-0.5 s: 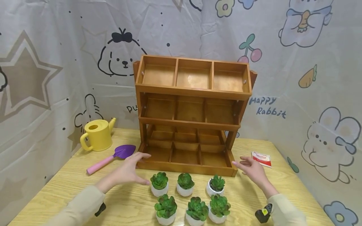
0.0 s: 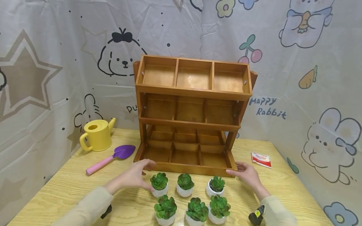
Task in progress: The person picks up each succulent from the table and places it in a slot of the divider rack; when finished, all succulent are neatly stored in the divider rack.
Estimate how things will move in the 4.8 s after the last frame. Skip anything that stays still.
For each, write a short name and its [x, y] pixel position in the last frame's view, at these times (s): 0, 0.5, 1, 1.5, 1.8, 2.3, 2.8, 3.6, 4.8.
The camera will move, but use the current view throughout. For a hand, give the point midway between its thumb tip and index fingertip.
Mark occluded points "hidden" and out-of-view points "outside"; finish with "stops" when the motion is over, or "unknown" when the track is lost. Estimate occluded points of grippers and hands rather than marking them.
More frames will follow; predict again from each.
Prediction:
green succulent in white pot: [159, 185] [159, 185] [159, 185] [160, 185] [159, 184] [158, 180] [157, 168] [156, 152] [156, 152]
left hand: [156, 175] [159, 181] [161, 182] [162, 183] [162, 183] [161, 180] [160, 167] [159, 151] [158, 152]

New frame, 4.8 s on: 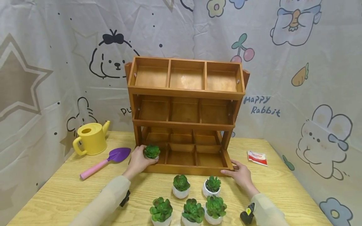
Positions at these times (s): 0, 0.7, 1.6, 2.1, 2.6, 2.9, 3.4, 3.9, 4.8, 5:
left hand: [154, 153] [154, 155] [154, 155] [153, 154] [158, 157] [166, 191] [165, 209] stops

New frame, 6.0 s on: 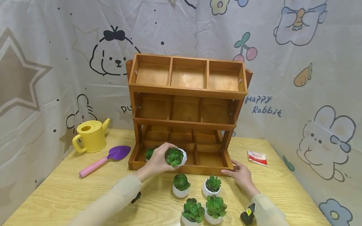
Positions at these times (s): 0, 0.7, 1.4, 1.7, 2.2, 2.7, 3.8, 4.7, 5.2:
green succulent in white pot: [176, 157] [183, 154] stops
left hand: [177, 156] [183, 153] [184, 153] [183, 154] [183, 154] [184, 154] [181, 183] stops

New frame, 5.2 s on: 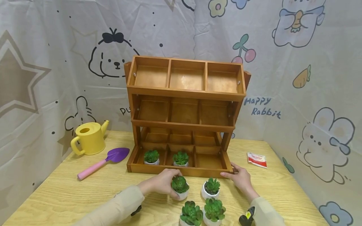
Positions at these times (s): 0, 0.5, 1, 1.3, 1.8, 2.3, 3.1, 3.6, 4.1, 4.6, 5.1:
green succulent in white pot: [179, 188] [181, 188] [182, 183] [188, 177] [199, 167] [206, 161] [210, 160] [213, 159] stops
left hand: [181, 187] [182, 186] [185, 183] [190, 176] [200, 167] [207, 160] [210, 159] stops

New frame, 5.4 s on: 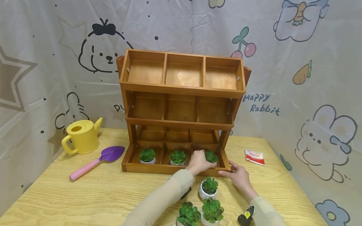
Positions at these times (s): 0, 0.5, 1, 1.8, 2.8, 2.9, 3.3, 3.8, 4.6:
left hand: [209, 158] [209, 158] [209, 158] [209, 158] [211, 180] [211, 182] [211, 184] [207, 187] [208, 187]

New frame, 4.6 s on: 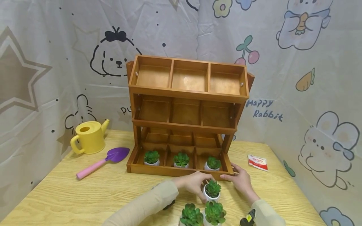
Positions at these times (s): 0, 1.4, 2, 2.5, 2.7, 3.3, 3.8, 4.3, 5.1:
spiky succulent in white pot: [212, 191] [203, 180] [192, 157] [175, 134] [166, 122] [153, 112] stops
left hand: [211, 190] [204, 178] [192, 156] [176, 133] [168, 123] [155, 112] [157, 111] [154, 112] [154, 113]

